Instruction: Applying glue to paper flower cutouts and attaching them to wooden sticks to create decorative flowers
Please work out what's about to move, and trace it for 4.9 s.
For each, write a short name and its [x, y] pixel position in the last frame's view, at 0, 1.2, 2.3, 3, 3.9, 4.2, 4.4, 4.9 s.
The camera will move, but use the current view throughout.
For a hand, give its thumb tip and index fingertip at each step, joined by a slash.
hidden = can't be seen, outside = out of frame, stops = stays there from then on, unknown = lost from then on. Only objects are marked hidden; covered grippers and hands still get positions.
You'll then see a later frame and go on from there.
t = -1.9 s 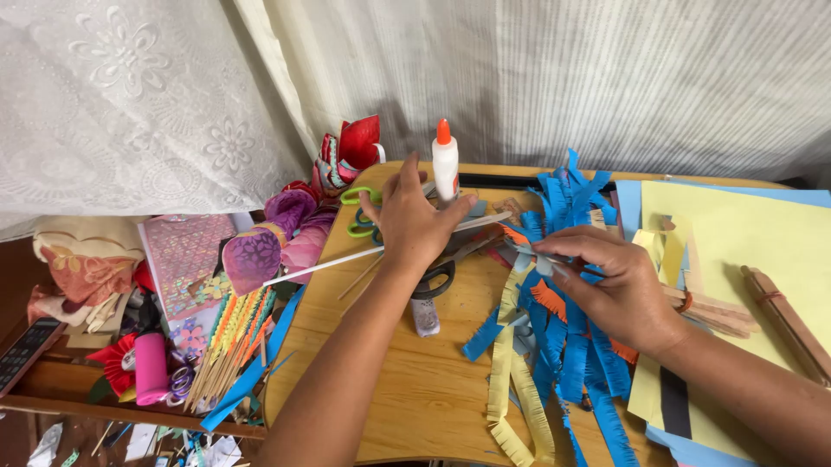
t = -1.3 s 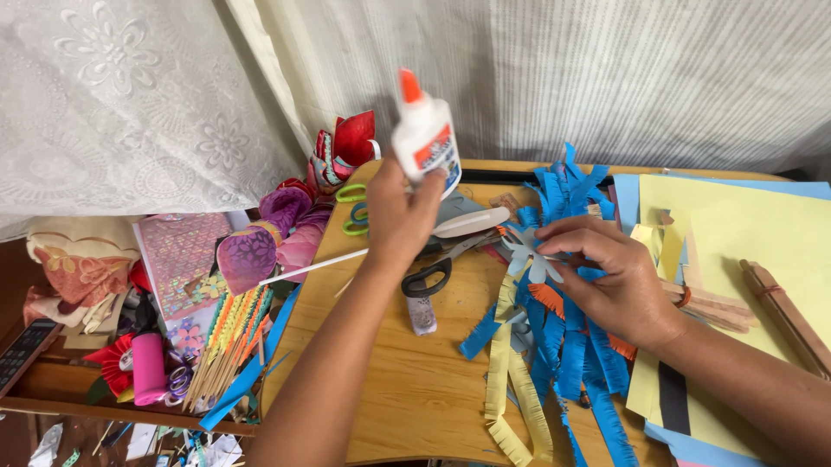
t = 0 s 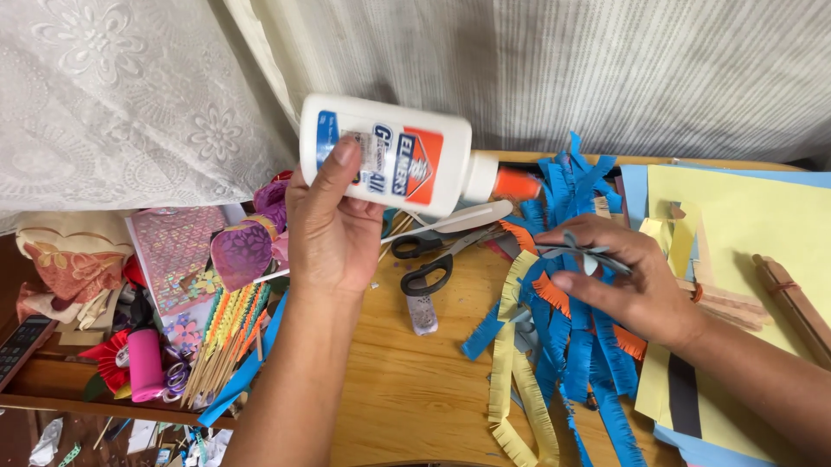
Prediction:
white Elmer's glue bottle with orange cap: [400, 158] [408, 177] [425, 184] [400, 170] [389, 170] [399, 175] stops
light blue paper flower on a wooden stick: [575, 250] [542, 240] [481, 263] [491, 271] [509, 219] [519, 215] [523, 222] [512, 227]
left hand: [353, 147]/[347, 145] [372, 144]/[377, 141] [392, 146]/[394, 151] [368, 141]/[371, 144] [353, 136]/[360, 134] [363, 140]/[369, 136] [376, 143]/[380, 140] [377, 141]/[375, 145]
right hand: [554, 280]/[545, 246] [565, 269]/[545, 271] [520, 276]/[505, 270] [521, 279]/[499, 265] [538, 250]/[518, 253] [534, 243]/[526, 251] [538, 243]/[525, 251] [539, 251]/[514, 211]

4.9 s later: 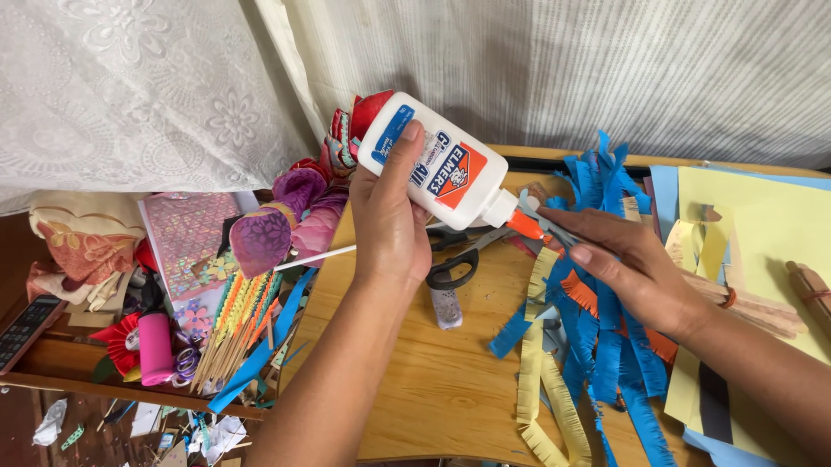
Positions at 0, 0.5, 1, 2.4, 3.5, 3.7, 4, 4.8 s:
white Elmer's glue bottle with orange cap: [439, 166] [444, 169] [444, 169] [500, 195] [513, 204] [517, 204] [523, 205] [513, 198]
light blue paper flower on a wooden stick: [545, 224] [546, 221] [544, 225] [567, 233] [561, 236] [561, 237] [560, 241] [553, 236]
left hand: [416, 129]/[412, 134] [422, 132]/[419, 136] [424, 131]/[420, 136] [520, 212]/[464, 160] [546, 230]/[488, 169] [551, 229]/[497, 169] [557, 228]/[504, 170] [545, 220]/[494, 166]
right hand: [574, 250]/[546, 208] [573, 246]/[547, 207] [574, 248]/[545, 213] [571, 233]/[554, 269] [564, 232]/[551, 248] [562, 236]/[543, 237] [563, 235]/[546, 219] [561, 237]/[541, 222]

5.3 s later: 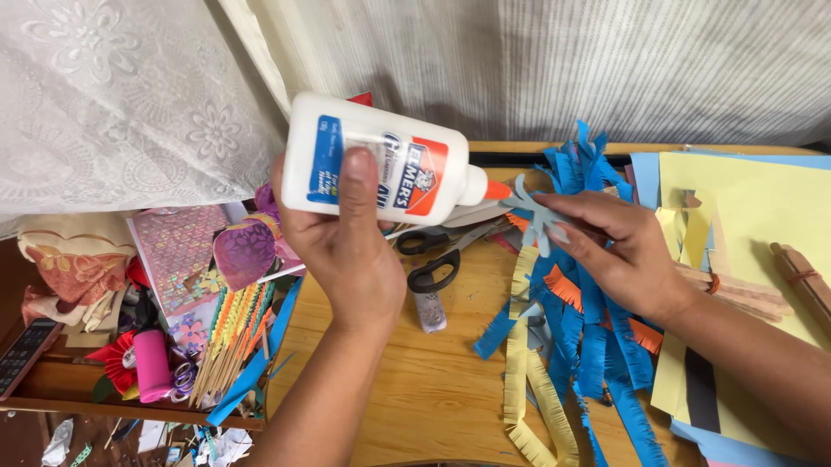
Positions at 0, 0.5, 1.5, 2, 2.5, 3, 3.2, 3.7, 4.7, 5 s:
white Elmer's glue bottle with orange cap: [388, 163] [378, 161] [393, 163] [386, 163] [393, 165] [417, 172] [423, 174] [384, 164] [425, 164] [425, 167]
left hand: [356, 158]/[328, 136] [333, 141]/[328, 122] [368, 157]/[330, 127] [357, 153]/[336, 134] [357, 156]/[345, 141] [409, 173]/[359, 143] [425, 178]/[373, 150] [327, 149]/[330, 129] [375, 152]/[384, 148] [375, 152]/[383, 149]
right hand: [555, 231]/[537, 196] [555, 233]/[553, 189] [551, 244]/[548, 182] [556, 232]/[559, 216] [540, 238]/[529, 223] [534, 242]/[528, 237] [535, 241]/[531, 239] [538, 240]/[530, 230] [567, 209]/[548, 210] [560, 214]/[543, 208]

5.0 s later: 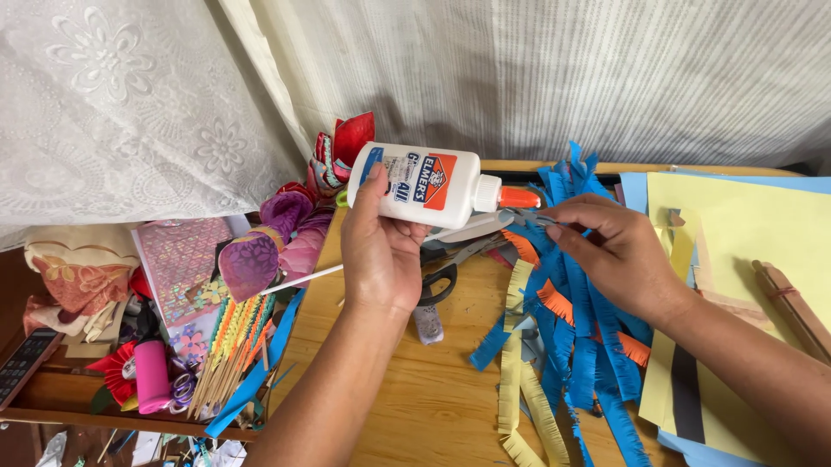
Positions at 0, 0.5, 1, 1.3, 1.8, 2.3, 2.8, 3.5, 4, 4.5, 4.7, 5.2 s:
white Elmer's glue bottle with orange cap: [426, 185] [425, 185] [425, 186] [427, 188] [430, 189] [457, 192] [468, 195] [423, 185] [337, 138] [342, 137] [411, 170] [435, 182]
light blue paper flower on a wooden stick: [530, 218] [526, 211] [527, 212] [526, 213] [529, 217] [546, 218] [539, 218] [542, 203] [536, 209] [528, 220] stops
left hand: [379, 171]/[387, 168] [379, 173]/[386, 163] [380, 172]/[388, 166] [380, 172]/[389, 169] [383, 172]/[392, 165] [426, 187]/[409, 174] [456, 209]/[419, 172] [379, 170]/[383, 179] [302, 174]/[324, 153] [363, 173]/[349, 154] [439, 199]/[422, 171] [455, 210]/[438, 178]
right hand: [554, 231]/[538, 224] [551, 236]/[537, 216] [550, 242]/[539, 216] [558, 239]/[538, 218] [548, 231]/[540, 221] [554, 225]/[546, 226] [550, 225]/[544, 231] [562, 213]/[557, 204] [561, 226]/[553, 215] [551, 232]/[544, 221] stops

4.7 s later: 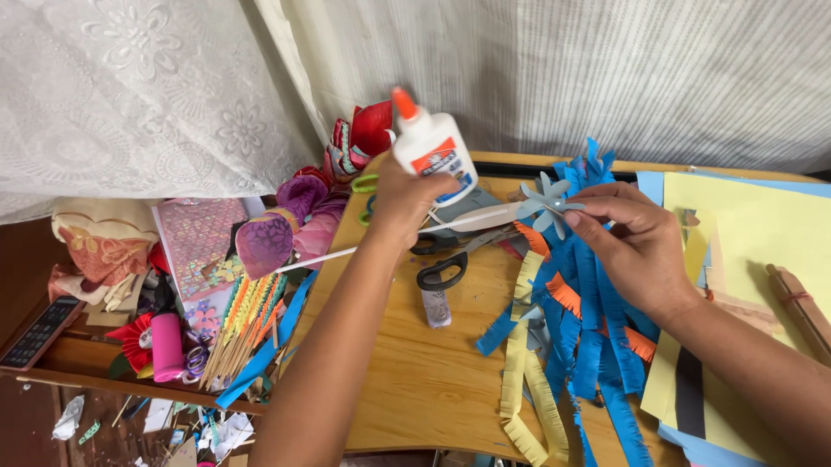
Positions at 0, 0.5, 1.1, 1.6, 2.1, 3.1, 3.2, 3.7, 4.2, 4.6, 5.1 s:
white Elmer's glue bottle with orange cap: [432, 154] [455, 168] [463, 165] stops
light blue paper flower on a wooden stick: [547, 205] [546, 210] [542, 214] [550, 206] [562, 205] [561, 181] [563, 179] [563, 180] stops
left hand: [457, 185]/[442, 157] [473, 198]/[457, 165] [433, 150]/[379, 106] [495, 209]/[497, 210] [570, 235]/[567, 192] [476, 217]/[560, 193] [469, 214]/[560, 193] [446, 203]/[556, 185] [473, 211]/[549, 189] [496, 225]/[551, 190] [511, 231]/[561, 198]
right hand: [571, 217]/[566, 211] [568, 222]/[564, 214] [568, 218]/[561, 213] [574, 218]/[573, 208] [575, 217]/[568, 211] [581, 213]/[567, 191] [582, 212]/[568, 190] [580, 211]/[566, 184] [602, 199]/[574, 204] [602, 206]/[575, 185] [600, 217]/[572, 186]

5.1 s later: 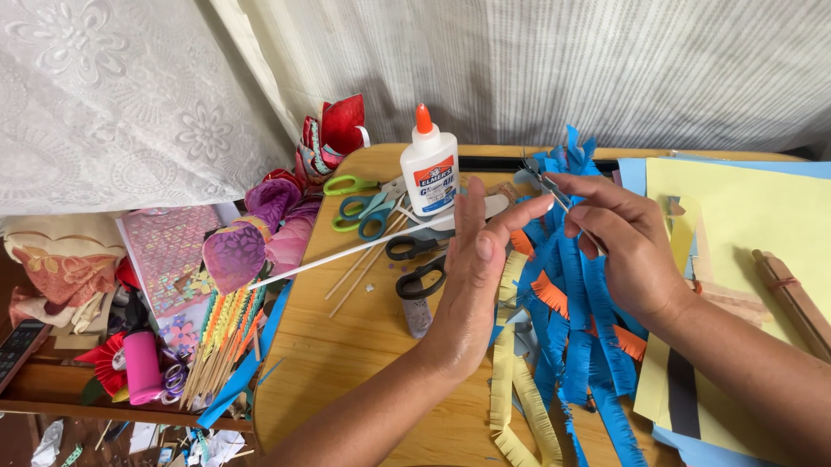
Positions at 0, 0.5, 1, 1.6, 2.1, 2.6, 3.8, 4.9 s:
light blue paper flower on a wooden stick: [543, 182] [541, 184] [538, 180] [547, 166] [531, 188] [519, 221] [519, 226] [539, 209]
left hand: [484, 241]/[538, 198] [496, 244]/[551, 201] [491, 239]/[556, 205] [458, 223]/[565, 210] [512, 260]/[528, 218] [493, 242]/[514, 243] [507, 262]/[528, 209] [514, 253]/[497, 181]
right hand: [580, 212]/[550, 181] [561, 208]/[549, 194] [556, 210]/[547, 178] [573, 194]/[547, 174] [546, 218]/[536, 184] [542, 235]/[521, 218] [535, 246]/[520, 215] [548, 229]/[543, 214]

